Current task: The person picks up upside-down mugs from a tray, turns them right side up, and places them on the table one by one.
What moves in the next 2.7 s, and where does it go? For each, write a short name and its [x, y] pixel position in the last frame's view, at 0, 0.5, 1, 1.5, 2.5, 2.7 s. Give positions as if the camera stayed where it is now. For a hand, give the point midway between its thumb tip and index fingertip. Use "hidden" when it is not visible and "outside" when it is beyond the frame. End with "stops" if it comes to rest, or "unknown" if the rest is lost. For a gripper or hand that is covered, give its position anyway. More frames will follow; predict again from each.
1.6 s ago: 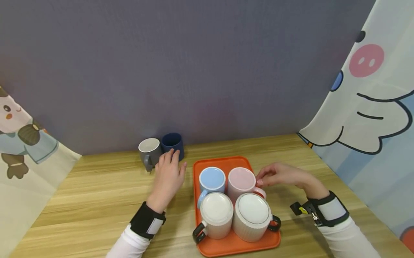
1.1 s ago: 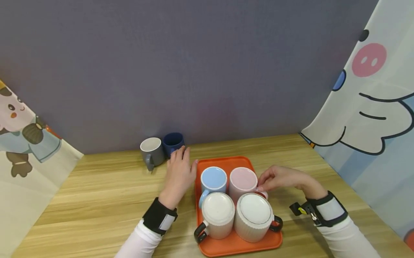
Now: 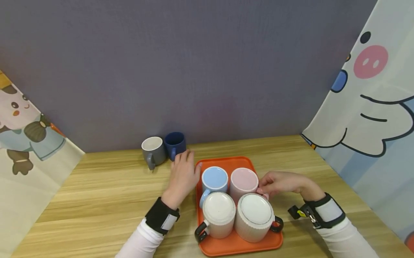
pink mug: [244, 182] [243, 181] [243, 179] [244, 176] [241, 150] [239, 146]
left hand: [199, 159] [199, 160] [199, 159] [197, 157] [196, 147] [197, 145]
right hand: [262, 197] [261, 195] [260, 187] [262, 179] [259, 155] [257, 151]

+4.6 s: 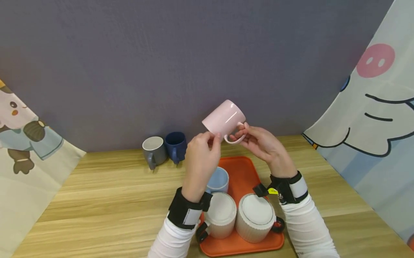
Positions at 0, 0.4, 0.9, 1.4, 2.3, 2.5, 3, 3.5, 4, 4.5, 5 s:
pink mug: [224, 119] [223, 120] [223, 119] [222, 118] [221, 116] [220, 116] [219, 118] [220, 119] [212, 121] [205, 120] [201, 123]
left hand: [221, 139] [227, 148] [224, 143] [222, 135] [217, 131] [218, 130] [219, 130] [219, 131] [212, 131] [205, 130] [200, 132]
right hand: [244, 128] [243, 127] [241, 128] [237, 132] [234, 133] [232, 134] [228, 139] [226, 142] [229, 145] [249, 134] [265, 137]

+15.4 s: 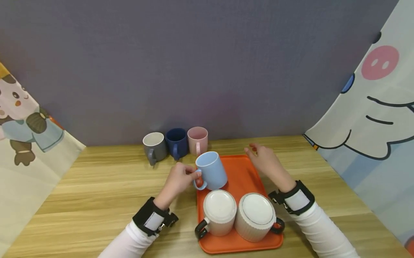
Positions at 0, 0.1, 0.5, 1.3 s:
light blue mug: [212, 171] [212, 168] [212, 149] [212, 125]
left hand: [201, 177] [202, 173] [202, 157] [202, 136]
right hand: [250, 148] [250, 147] [248, 147] [236, 146]

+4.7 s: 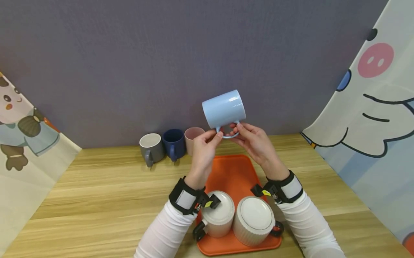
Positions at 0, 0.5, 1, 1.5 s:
light blue mug: [224, 110] [225, 108] [231, 106] [234, 108]
left hand: [224, 132] [224, 130] [218, 131] [203, 136]
right hand: [237, 126] [240, 125] [245, 122] [244, 122]

